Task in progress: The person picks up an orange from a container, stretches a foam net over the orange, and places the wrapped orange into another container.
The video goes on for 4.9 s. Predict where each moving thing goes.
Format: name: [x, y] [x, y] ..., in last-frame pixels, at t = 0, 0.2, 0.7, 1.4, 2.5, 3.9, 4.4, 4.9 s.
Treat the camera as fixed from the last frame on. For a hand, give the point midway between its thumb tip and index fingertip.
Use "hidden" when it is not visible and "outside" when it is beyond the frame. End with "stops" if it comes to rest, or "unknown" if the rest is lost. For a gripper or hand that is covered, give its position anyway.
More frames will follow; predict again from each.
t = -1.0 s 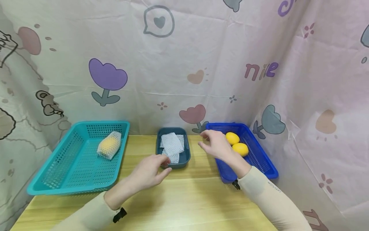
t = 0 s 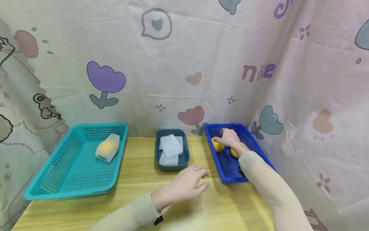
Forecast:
yellow-orange citrus fruit: [218, 144] [218, 144] [218, 144] [218, 144] [219, 142] [220, 137] [212, 141] [202, 150]
left hand: [205, 183] [208, 183] [218, 184] [221, 182] [220, 181] [206, 174] [197, 162] [189, 157]
right hand: [215, 137] [214, 139] [214, 144] [214, 143] [216, 142] [215, 137] [206, 142] [195, 151]

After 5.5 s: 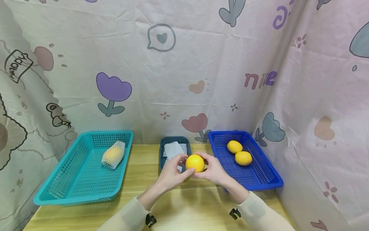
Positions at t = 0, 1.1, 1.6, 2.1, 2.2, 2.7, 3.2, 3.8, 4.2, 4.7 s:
yellow-orange citrus fruit: [195, 164] [185, 177] [181, 185] [179, 190] [179, 190] [178, 192] stops
left hand: [188, 165] [182, 178] [178, 186] [176, 194] [176, 194] [175, 192] [173, 175] [174, 163] [175, 160] [176, 159]
right hand: [188, 166] [178, 180] [175, 189] [172, 195] stops

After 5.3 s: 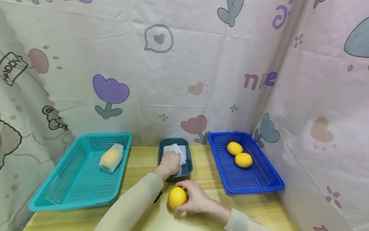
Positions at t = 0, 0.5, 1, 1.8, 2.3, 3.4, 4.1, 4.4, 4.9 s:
white foam net sleeve: [174, 151] [174, 150] [173, 150] [170, 150] [180, 151] [179, 150] [175, 158] [175, 160] [172, 167]
left hand: [175, 164] [175, 164] [176, 161] [173, 157] [174, 155] [173, 159] [175, 172] [173, 172] [170, 170]
right hand: [171, 202] [171, 201] [171, 202] [172, 201] [175, 188] [174, 164] [174, 164] [176, 164] [175, 167]

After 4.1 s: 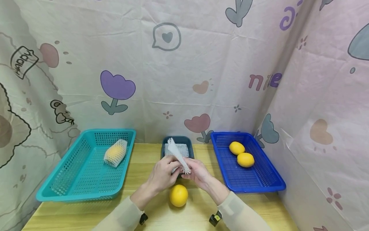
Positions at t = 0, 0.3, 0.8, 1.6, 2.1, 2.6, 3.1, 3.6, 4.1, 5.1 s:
white foam net sleeve: [178, 155] [178, 157] [175, 164] [178, 166] [175, 169] [181, 170] [180, 175] [180, 184] [181, 192] [180, 194]
left hand: [178, 169] [176, 169] [173, 167] [171, 167] [174, 169] [171, 170] [170, 175] [168, 184] [167, 190] [166, 198]
right hand: [177, 161] [179, 161] [178, 164] [176, 172] [181, 166] [182, 164] [183, 172] [181, 181] [182, 187] [183, 195]

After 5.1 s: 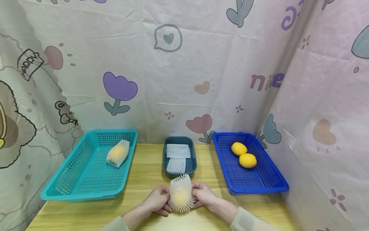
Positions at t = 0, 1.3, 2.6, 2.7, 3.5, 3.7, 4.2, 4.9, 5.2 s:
yellow-orange citrus fruit: [180, 196] [178, 189] [175, 181] [175, 181] [176, 177] [180, 176] [184, 176] [179, 175] [178, 175]
white foam net sleeve: [181, 194] [176, 187] [174, 181] [175, 181] [176, 178] [180, 177] [185, 175] [180, 175] [179, 175]
left hand: [167, 198] [167, 186] [167, 181] [166, 180] [166, 176] [167, 174] [178, 179] [177, 175] [176, 175]
right hand: [184, 195] [182, 188] [180, 182] [181, 181] [182, 178] [183, 177] [184, 176] [181, 178] [178, 178]

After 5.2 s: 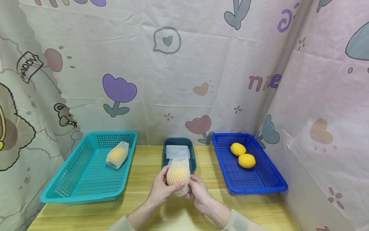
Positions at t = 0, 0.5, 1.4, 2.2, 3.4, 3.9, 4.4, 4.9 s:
yellow-orange citrus fruit: [178, 176] [172, 172] [165, 165] [144, 159] [104, 147] [96, 145] [94, 146] [97, 145]
white foam net sleeve: [179, 176] [174, 172] [166, 165] [145, 159] [105, 147] [98, 146] [95, 146] [98, 145]
left hand: [177, 176] [171, 171] [161, 165] [142, 162] [96, 149] [87, 148] [84, 149] [88, 149]
right hand: [178, 179] [176, 181] [172, 182] [157, 186] [135, 187] [126, 192] [123, 195] [122, 194]

